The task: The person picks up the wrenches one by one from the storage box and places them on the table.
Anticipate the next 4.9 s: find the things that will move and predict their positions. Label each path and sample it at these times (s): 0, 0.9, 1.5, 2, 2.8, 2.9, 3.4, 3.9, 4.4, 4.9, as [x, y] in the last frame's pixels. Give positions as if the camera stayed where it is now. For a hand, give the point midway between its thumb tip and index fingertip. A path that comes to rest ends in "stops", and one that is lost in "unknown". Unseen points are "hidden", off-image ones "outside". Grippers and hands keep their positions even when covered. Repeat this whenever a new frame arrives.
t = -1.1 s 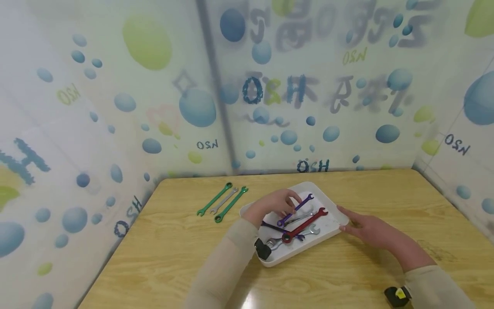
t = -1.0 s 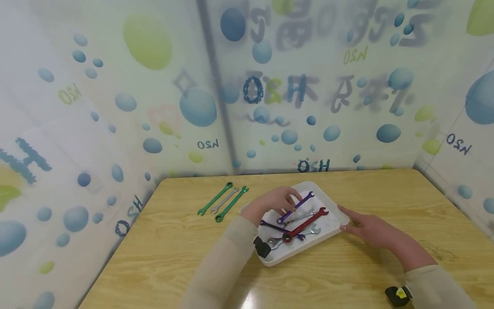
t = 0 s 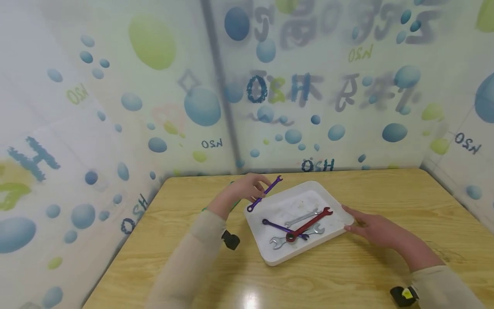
purple wrench: [265, 193] [230, 189] [220, 188] [215, 191] stops
left hand: [265, 191] [230, 187] [219, 186] [214, 190] [211, 192] [211, 192] [211, 193] [211, 193] [222, 188] [244, 186]

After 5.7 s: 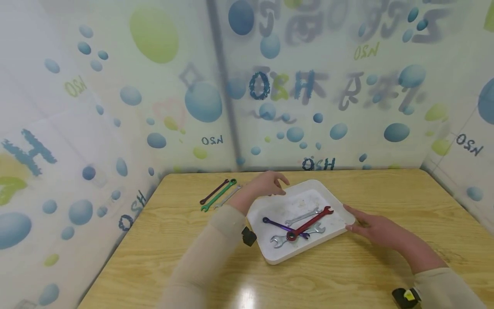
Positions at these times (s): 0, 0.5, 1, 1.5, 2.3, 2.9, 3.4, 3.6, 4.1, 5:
large red wrench: [310, 223] [310, 223] [310, 223] [311, 223] [311, 223] [309, 222] [308, 219] [306, 217] [309, 210] [280, 198]
left hand: [283, 189] [303, 193] [310, 209] [311, 220] [312, 223] [311, 221] [308, 219] [306, 215] [305, 211] [279, 196]

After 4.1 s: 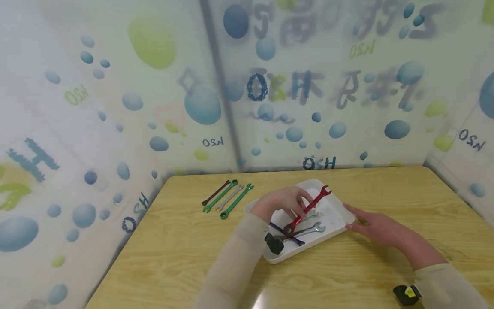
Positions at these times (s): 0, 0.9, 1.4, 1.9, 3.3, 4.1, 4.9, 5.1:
large red wrench: [308, 209] [278, 197] [250, 204] [226, 216] [196, 236] [192, 238] stops
left hand: [305, 211] [278, 196] [250, 202] [228, 213] [199, 233] [196, 235] stops

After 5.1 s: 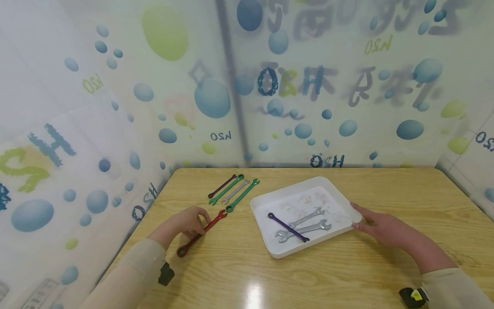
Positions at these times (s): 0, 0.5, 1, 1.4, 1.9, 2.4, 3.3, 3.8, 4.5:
left hand: [202, 230] [206, 222] [228, 211] [251, 207] [280, 210] [298, 206] [311, 212] [309, 217] [309, 219]

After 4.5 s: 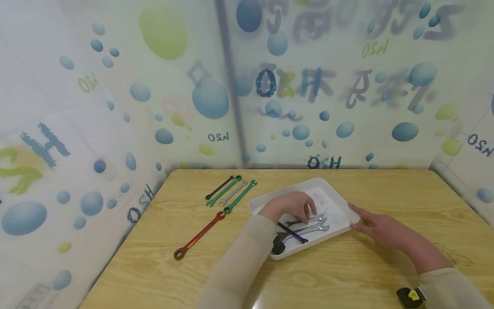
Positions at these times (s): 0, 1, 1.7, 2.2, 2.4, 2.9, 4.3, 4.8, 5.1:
small silver wrench: [306, 221] [307, 219] [309, 213] [309, 207] [306, 204] [292, 197] [228, 202] [210, 209] [204, 212]
left hand: [307, 220] [306, 221] [310, 214] [308, 207] [306, 204] [294, 194] [229, 200] [212, 205] [206, 209]

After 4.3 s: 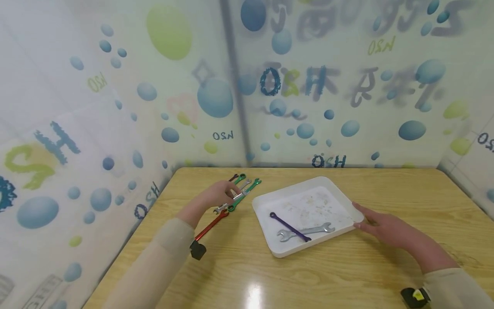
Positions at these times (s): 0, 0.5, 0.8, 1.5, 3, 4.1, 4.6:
small silver wrench: [232, 200] [214, 207] [208, 210] [200, 218] [202, 222] stops
left hand: [233, 198] [216, 203] [210, 207] [201, 215] [220, 206] [271, 210] [288, 223]

